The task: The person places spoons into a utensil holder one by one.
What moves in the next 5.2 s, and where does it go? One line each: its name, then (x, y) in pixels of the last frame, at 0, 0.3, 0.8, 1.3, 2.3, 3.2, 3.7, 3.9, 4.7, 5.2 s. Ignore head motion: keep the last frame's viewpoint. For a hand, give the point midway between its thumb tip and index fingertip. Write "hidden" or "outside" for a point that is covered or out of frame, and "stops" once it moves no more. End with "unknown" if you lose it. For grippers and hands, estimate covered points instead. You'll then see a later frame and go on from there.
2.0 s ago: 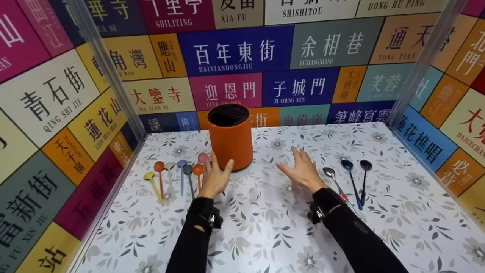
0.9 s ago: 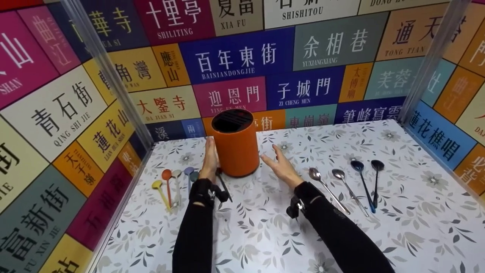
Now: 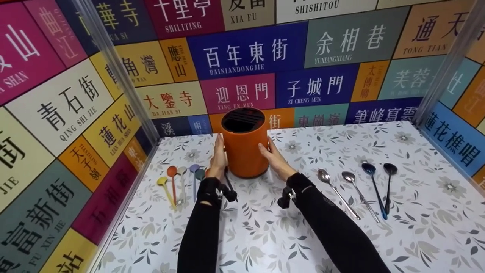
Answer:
orange utensil holder: (246, 144) (249, 146) (262, 152) (278, 158) (289, 166) stops
left hand: (224, 131) (230, 133) (244, 143) (261, 147) (272, 157) (269, 143) (276, 139) stops
right hand: (269, 136) (273, 136) (286, 140) (303, 145) (316, 155) (316, 156) (316, 156) (316, 158) (356, 157) (363, 162)

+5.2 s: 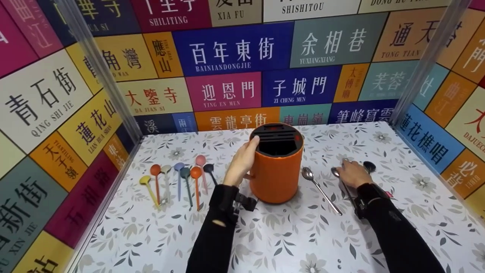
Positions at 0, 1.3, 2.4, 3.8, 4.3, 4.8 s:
long blue metal spoon: hidden hidden (353, 187) (330, 172) (327, 163) (329, 148)
right hand: (344, 160) (340, 166) (336, 154) (331, 138) (331, 126) (337, 109)

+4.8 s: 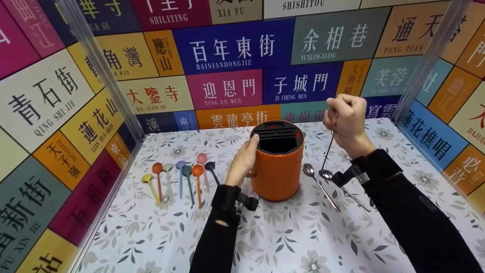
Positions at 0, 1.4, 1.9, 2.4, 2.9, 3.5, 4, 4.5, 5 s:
long blue metal spoon: (330, 144) (313, 118) (304, 129) (293, 134) hidden hidden (297, 131) stops
right hand: (339, 105) (333, 83) (310, 101) (291, 115) (287, 119) (293, 111) (306, 105) (319, 121) (324, 150)

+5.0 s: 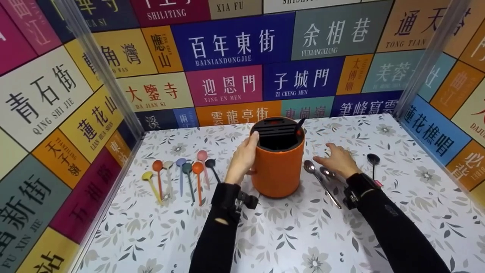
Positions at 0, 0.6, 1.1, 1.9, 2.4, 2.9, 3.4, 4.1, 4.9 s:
long silver spoon: (333, 177) (333, 177) (333, 177) (333, 178) (330, 176) (327, 170) (319, 157) (315, 145) (321, 128)
right hand: (325, 147) (328, 165) (333, 161) (324, 163) (322, 152) (325, 139) (328, 129) (338, 110) (357, 95)

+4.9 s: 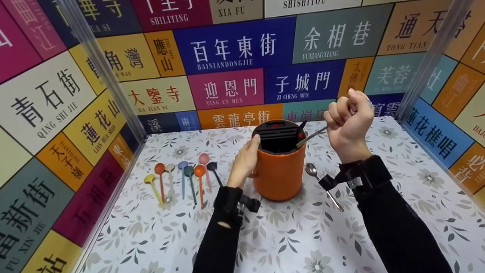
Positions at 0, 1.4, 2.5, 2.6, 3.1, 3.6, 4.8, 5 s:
long silver spoon: (322, 131) (301, 132) (299, 140) stops
long black spoon: (374, 177) (374, 177) (374, 177) (374, 177) (374, 177) hidden (373, 185) (369, 189)
right hand: (358, 98) (299, 121) (303, 120) (308, 119) (323, 123) (348, 134) (366, 159) (365, 162)

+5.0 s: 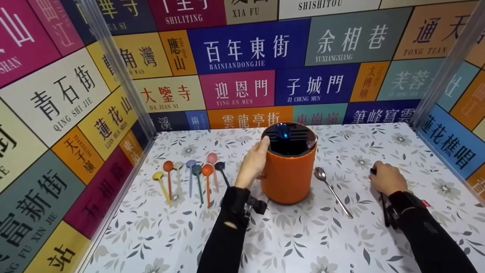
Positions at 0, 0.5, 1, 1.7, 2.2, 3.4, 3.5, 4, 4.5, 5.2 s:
long black spoon: (382, 196) (367, 197) (356, 202) (347, 199) (335, 192) (344, 146) (346, 141) (347, 127) (346, 124) (341, 123)
right hand: (377, 169) (364, 166) (343, 166) (335, 157) (337, 152) (373, 107) (378, 102) (382, 91) (392, 85) (386, 89)

